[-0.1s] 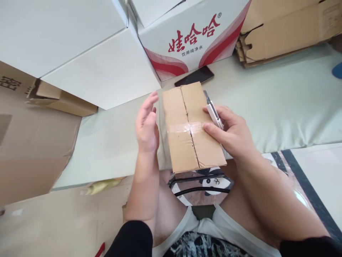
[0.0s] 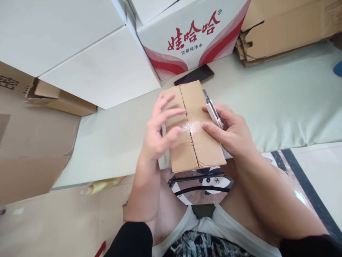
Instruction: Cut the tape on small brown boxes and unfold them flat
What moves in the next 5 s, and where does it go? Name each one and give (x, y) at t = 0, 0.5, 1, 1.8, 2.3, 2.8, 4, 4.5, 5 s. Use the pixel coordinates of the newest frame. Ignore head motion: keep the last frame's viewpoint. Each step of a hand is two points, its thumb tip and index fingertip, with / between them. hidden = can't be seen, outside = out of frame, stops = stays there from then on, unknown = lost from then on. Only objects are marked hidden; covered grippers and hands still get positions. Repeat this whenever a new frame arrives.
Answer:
small brown cardboard box: (192, 127) (195, 128) (200, 131) (195, 125) (196, 128) (204, 129) (181, 113) (180, 100) (179, 87)
white utility knife: (213, 111) (284, 102) (257, 142) (234, 175) (244, 184) (251, 114) (215, 105) hidden hidden
left hand: (177, 130)/(179, 112) (191, 135)/(188, 114) (200, 141)/(194, 122) (193, 140)/(196, 124) (190, 138)/(195, 123) (201, 142)/(201, 126) unknown
right hand: (202, 124)/(201, 112) (291, 109)/(276, 96) (244, 152)/(235, 135) (205, 149)/(203, 148) (207, 158)/(207, 163) (234, 101)/(240, 98) (209, 130)/(204, 126) unknown

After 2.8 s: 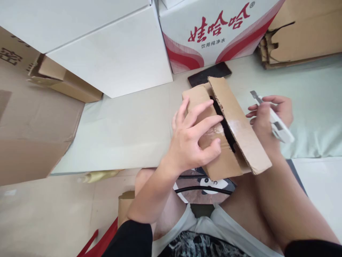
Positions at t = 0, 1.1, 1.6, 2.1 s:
small brown cardboard box: (224, 128) (197, 110) (197, 96) (198, 82)
white utility knife: (274, 119) (237, 105) hidden hidden
right hand: (257, 103)/(263, 100) (227, 130)/(219, 125) unknown

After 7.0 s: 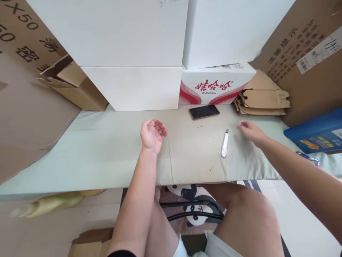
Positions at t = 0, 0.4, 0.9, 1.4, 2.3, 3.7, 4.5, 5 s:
small brown cardboard box: (76, 86) (76, 86) (73, 87) (95, 132) (183, 145) (182, 146) (173, 141) (174, 139)
left hand: (149, 119)/(158, 123) (124, 126)/(132, 129) (67, 152)/(72, 153) outside (157, 131)/(149, 118) (177, 128)/(165, 118) (169, 123)/(157, 115) (168, 121)/(157, 114)
right hand: (235, 121)/(236, 123) (202, 126)/(202, 126) (71, 110)/(66, 103) (120, 152)/(112, 157) (208, 176)/(212, 186) (206, 163)/(201, 144) (193, 161)/(194, 148) (194, 159)/(196, 165)

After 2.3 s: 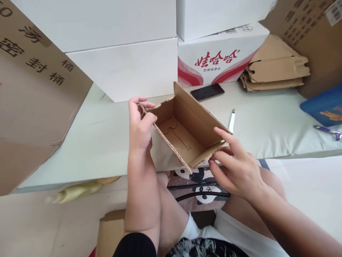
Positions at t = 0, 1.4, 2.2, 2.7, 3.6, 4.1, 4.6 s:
small brown cardboard box: (184, 128) (185, 130) (175, 127) (176, 124) (186, 128) (208, 106) (210, 113)
left hand: (155, 115)/(145, 102) (177, 111)/(164, 102) (168, 106)/(155, 99) (167, 105)/(155, 99) unknown
right hand: (213, 156)/(218, 166) (211, 145)/(205, 126) (197, 145)/(198, 132) (199, 143)/(200, 149) (222, 156)/(232, 130) (218, 141)/(241, 107) (229, 129)/(228, 109)

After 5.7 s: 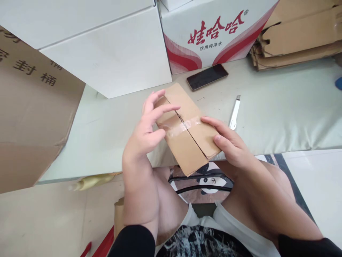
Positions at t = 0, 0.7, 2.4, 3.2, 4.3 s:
white utility knife: (235, 114) (235, 114) hidden (201, 115) (221, 138)
left hand: (170, 126)/(178, 111) (173, 112)/(172, 114) (170, 116)/(163, 94) (176, 113)/(168, 94) (174, 116)/(170, 98)

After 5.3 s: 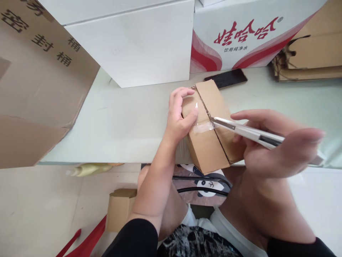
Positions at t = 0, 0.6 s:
white utility knife: (262, 137) (278, 130)
right hand: (308, 133)/(225, 125) (237, 117)/(231, 126)

